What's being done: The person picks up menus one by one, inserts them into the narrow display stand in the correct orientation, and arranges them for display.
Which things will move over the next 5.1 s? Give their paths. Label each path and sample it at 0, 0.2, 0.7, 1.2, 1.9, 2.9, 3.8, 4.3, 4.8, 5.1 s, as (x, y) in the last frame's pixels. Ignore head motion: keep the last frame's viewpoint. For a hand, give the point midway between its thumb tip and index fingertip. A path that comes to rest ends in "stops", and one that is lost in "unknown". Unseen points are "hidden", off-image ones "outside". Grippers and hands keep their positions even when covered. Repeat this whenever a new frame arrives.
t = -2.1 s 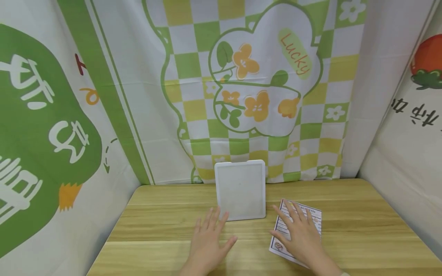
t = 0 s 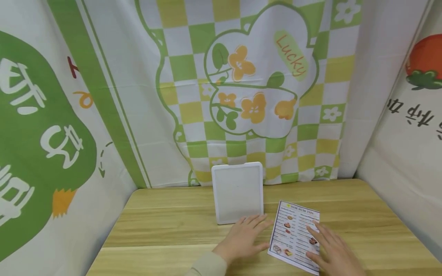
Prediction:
left hand: (264, 229) (267, 231) (273, 236) (273, 238) (273, 239) (274, 238) (273, 236) (270, 228) (270, 228) (268, 224)
right hand: (298, 237) (298, 241) (300, 247) (302, 251) (302, 248) (301, 241) (309, 230) stops

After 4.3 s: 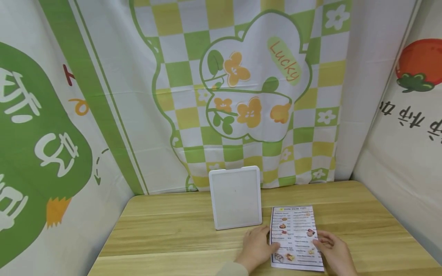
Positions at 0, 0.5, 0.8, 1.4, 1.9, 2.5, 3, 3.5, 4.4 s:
printed dim sum menu sheet: (294, 236) (295, 236) (295, 236) (293, 233) (287, 232) (277, 233) (264, 230) (258, 227) (247, 204)
left hand: (268, 232) (268, 232) (266, 228) (264, 226) (257, 225) (247, 227) (233, 228) (227, 224) (217, 207)
right hand: (307, 233) (308, 233) (308, 233) (308, 230) (302, 233) (292, 234) (281, 230) (273, 226) (264, 203)

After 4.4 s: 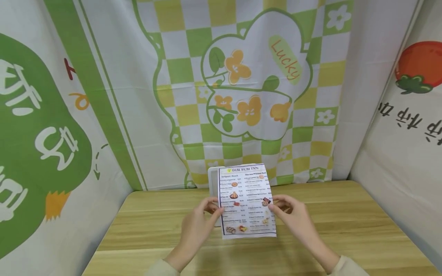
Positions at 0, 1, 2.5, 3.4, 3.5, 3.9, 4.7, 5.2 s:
printed dim sum menu sheet: (246, 201) (237, 172) (230, 144) (230, 132) (229, 132) (229, 132) (228, 138) (229, 141)
left hand: (216, 203) (209, 177) (203, 150) (203, 141) (204, 141) (203, 142) (203, 146) (203, 149)
right hand: (262, 200) (253, 174) (246, 147) (245, 136) (245, 136) (244, 137) (244, 140) (244, 144)

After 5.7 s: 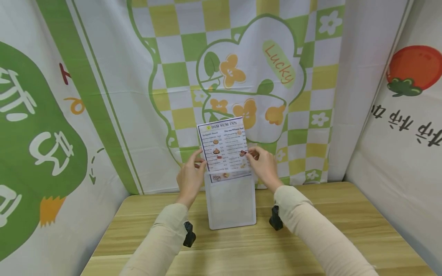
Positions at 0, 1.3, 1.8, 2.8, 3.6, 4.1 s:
printed dim sum menu sheet: (225, 150) (226, 160) (227, 164) (227, 174) (229, 181) (229, 186)

